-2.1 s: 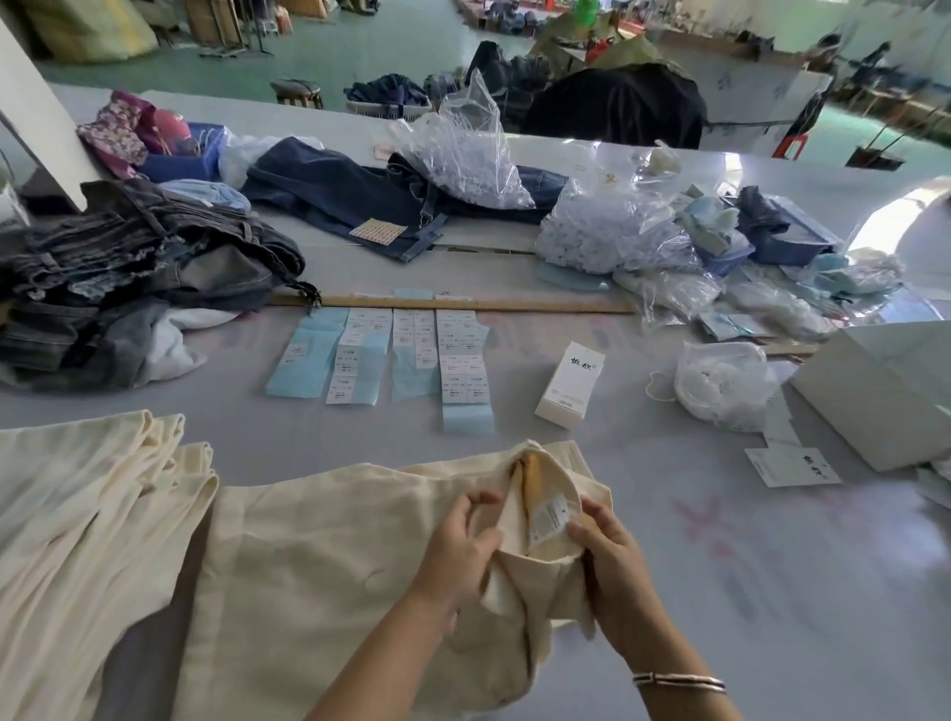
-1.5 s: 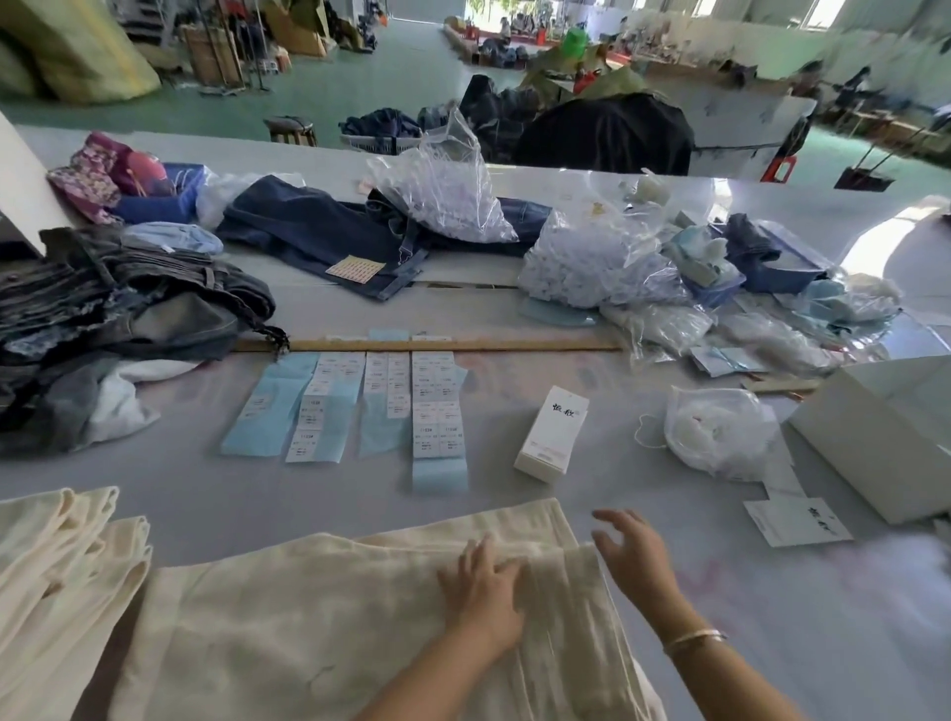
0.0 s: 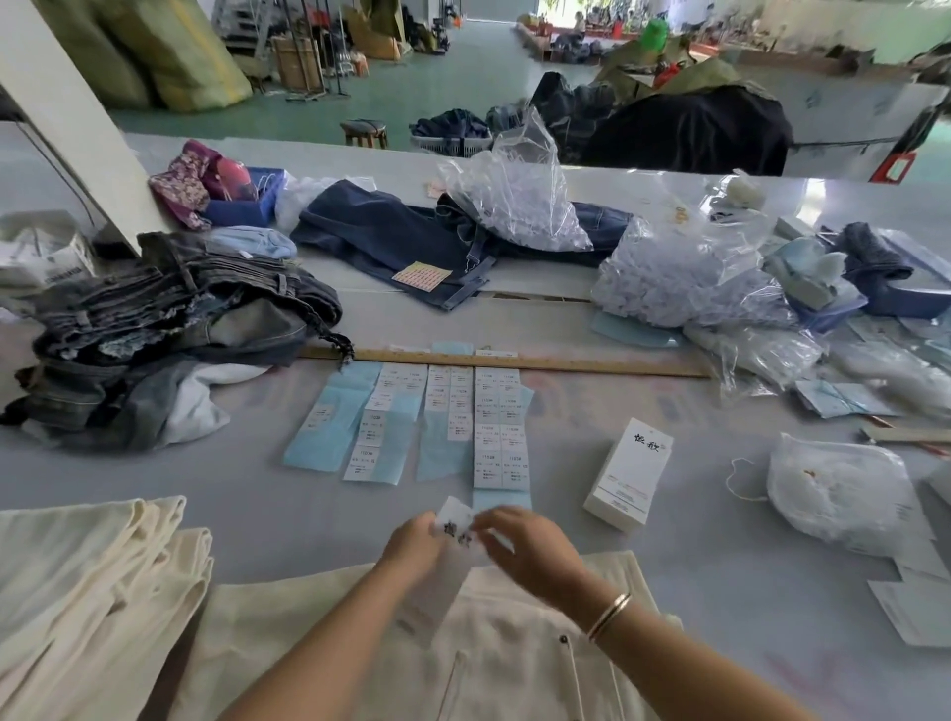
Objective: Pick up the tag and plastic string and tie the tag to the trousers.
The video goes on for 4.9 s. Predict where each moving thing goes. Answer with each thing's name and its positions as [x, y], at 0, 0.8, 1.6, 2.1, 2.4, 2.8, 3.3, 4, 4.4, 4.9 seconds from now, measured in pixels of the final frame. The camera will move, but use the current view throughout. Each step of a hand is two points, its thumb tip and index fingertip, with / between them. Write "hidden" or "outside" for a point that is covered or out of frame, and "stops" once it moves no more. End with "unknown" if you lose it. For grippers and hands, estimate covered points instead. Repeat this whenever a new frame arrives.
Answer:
white paper hang tag: [441, 568] [449, 517] [451, 516] [473, 518] [475, 521] [475, 520] [478, 524] [469, 504] [467, 554] [472, 562]
small white sticker label: hidden hidden [486, 457] hidden hidden hidden [485, 466] [557, 445] [463, 536] [472, 561]
left hand: [443, 533]/[450, 534] [458, 489]/[454, 493] [461, 488]/[464, 488] [484, 468]/[482, 470] [482, 468]/[479, 469] [480, 471]/[480, 469] [485, 484]/[490, 471] [453, 467]/[463, 473] [443, 506]/[463, 510] [475, 545]/[479, 524]
right hand: [477, 534]/[469, 531] [482, 471]/[482, 453] [480, 458]/[483, 461] [479, 459]/[481, 464] [473, 469]/[477, 468] [480, 466]/[483, 468] [492, 464]/[493, 474] [566, 439]/[552, 441] [481, 560]/[470, 546] [481, 621]/[463, 579]

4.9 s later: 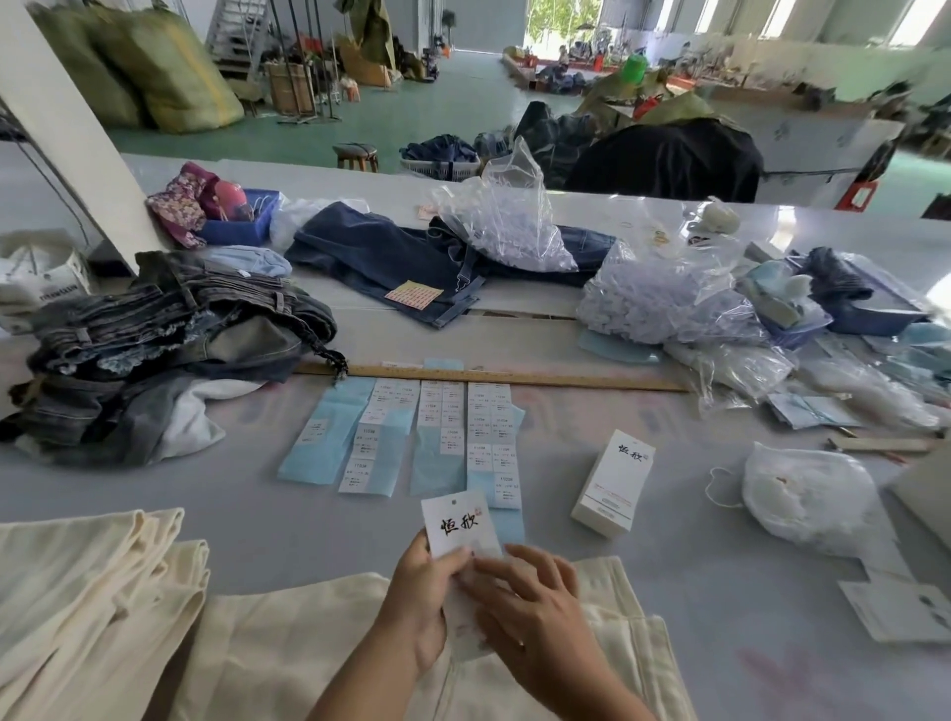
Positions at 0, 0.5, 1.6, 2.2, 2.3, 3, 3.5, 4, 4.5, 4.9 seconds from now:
white paper hang tag: [467, 565] [514, 563] [548, 586] [587, 566] [585, 565] outside outside outside outside outside
small white sticker label: [467, 563] [517, 571] [549, 589] [589, 575] [585, 573] outside outside hidden hidden hidden
clear bag of plastic strings: [810, 500] [810, 500] [712, 519] [709, 527] stops
thin white plastic string: hidden hidden hidden [687, 478] [681, 475] [543, 624] [486, 702] [540, 697] [548, 708] [536, 696]
left hand: [470, 549]/[473, 529] [516, 551]/[524, 541] [544, 565]/[552, 557] [579, 548]/[585, 487] [572, 544]/[607, 508] [540, 682]/[554, 680] [488, 703]/outside outside/[504, 691] outside/[525, 669] outside/[528, 674]
right hand: [477, 619]/[459, 579] [736, 539]/[727, 529] [681, 523]/[667, 512] [699, 484]/[699, 502] [695, 486]/[696, 509] [564, 552]/[562, 578] outside/[476, 702] [549, 682]/[546, 718] [510, 715]/outside outside/[508, 716]

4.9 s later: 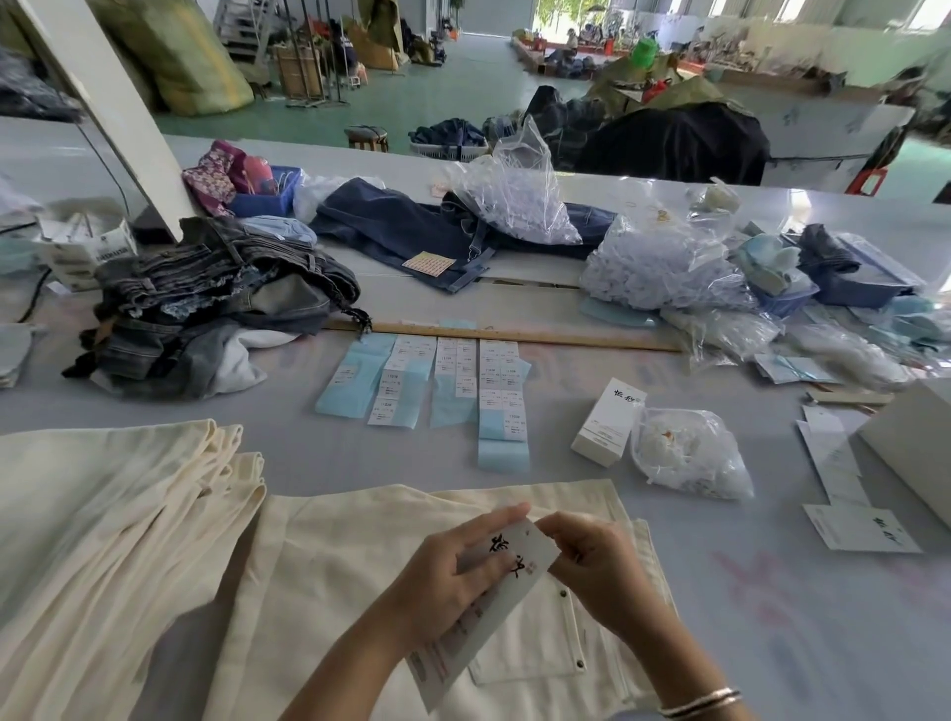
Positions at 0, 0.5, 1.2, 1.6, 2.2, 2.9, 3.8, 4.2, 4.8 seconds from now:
beige trousers: [409, 595] [409, 595] [409, 595] [409, 595] [409, 595] [420, 592] [424, 588] [435, 594] [455, 609]
white paper hang tag: [480, 610] [481, 621] [529, 578] [533, 557] [559, 575] [707, 640] outside outside [701, 678]
thin white plastic string: [538, 528] [538, 530] [531, 540] [561, 553] [562, 519] [712, 561] [649, 632] [635, 611] [640, 607]
left hand: [516, 549]/[533, 498] [522, 554]/[543, 514] [528, 547]/[539, 526] [520, 538]/[546, 532] [559, 516]/[561, 514] [671, 668]/[646, 626] [642, 623]/[641, 613] [625, 610]/[633, 604] [621, 579]/[625, 588]
right hand: [522, 548]/[517, 538] [540, 541]/[534, 546] [536, 552]/[527, 555] [616, 535]/[610, 524] [566, 548]/[559, 522] [715, 577]/[717, 583] [653, 639]/[652, 647] [627, 622]/[628, 626] [680, 596]/[678, 577]

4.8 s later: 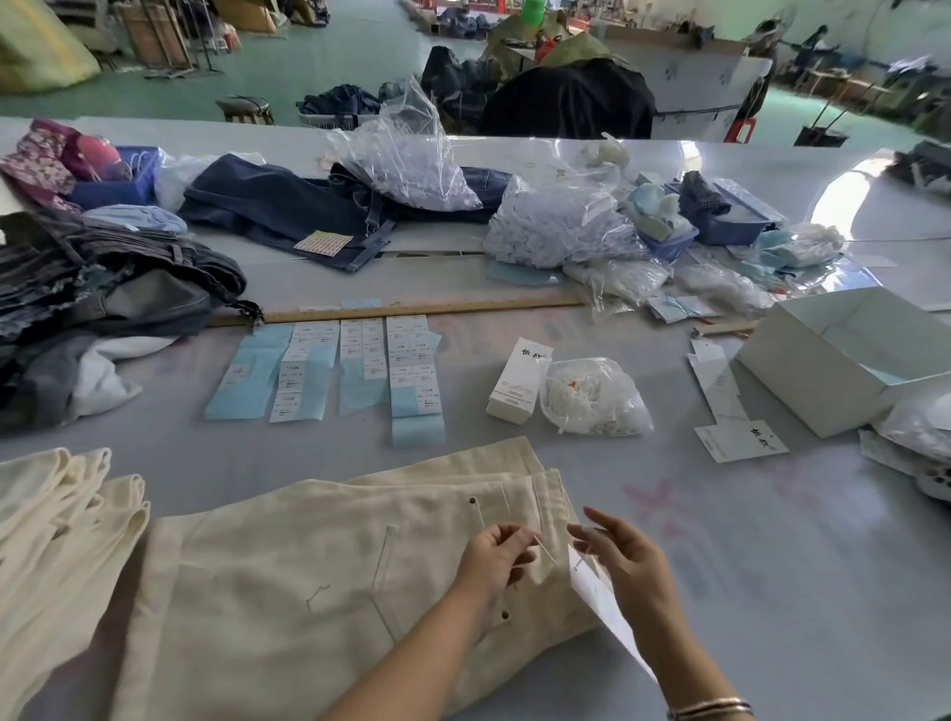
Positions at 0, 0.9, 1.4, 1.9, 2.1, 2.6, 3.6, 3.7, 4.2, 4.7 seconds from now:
white paper hang tag: [606, 602] [574, 572] [580, 569] [579, 577] [578, 576] [577, 576] hidden hidden hidden hidden
thin white plastic string: [550, 550] [557, 529] stops
left hand: [532, 528]/[536, 536] [548, 532]/[550, 529] [553, 533]/[553, 529] [556, 531]/[556, 529] [556, 532]/[556, 531] [557, 529]/[556, 529] stops
right hand: [584, 533]/[580, 515] [566, 520]/[553, 507] [563, 516]/[555, 510] [562, 520]/[555, 533] stops

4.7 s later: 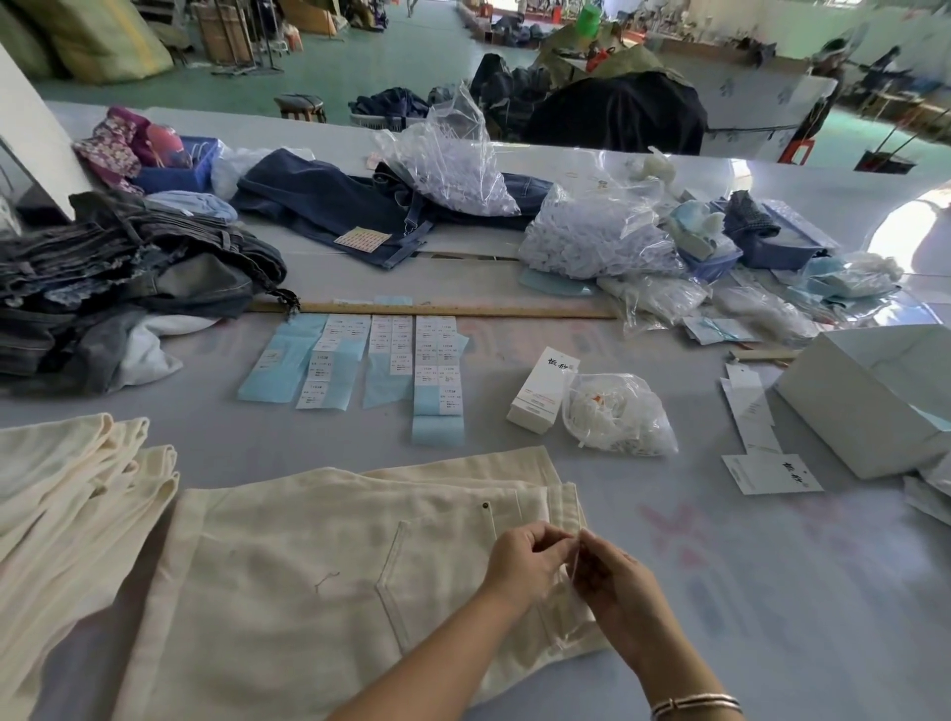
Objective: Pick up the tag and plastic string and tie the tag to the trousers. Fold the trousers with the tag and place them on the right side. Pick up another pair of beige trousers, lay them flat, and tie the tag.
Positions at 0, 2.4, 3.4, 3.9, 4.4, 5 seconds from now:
beige trousers: [45, 468] hidden outside [153, 370] [319, 523] [391, 555]

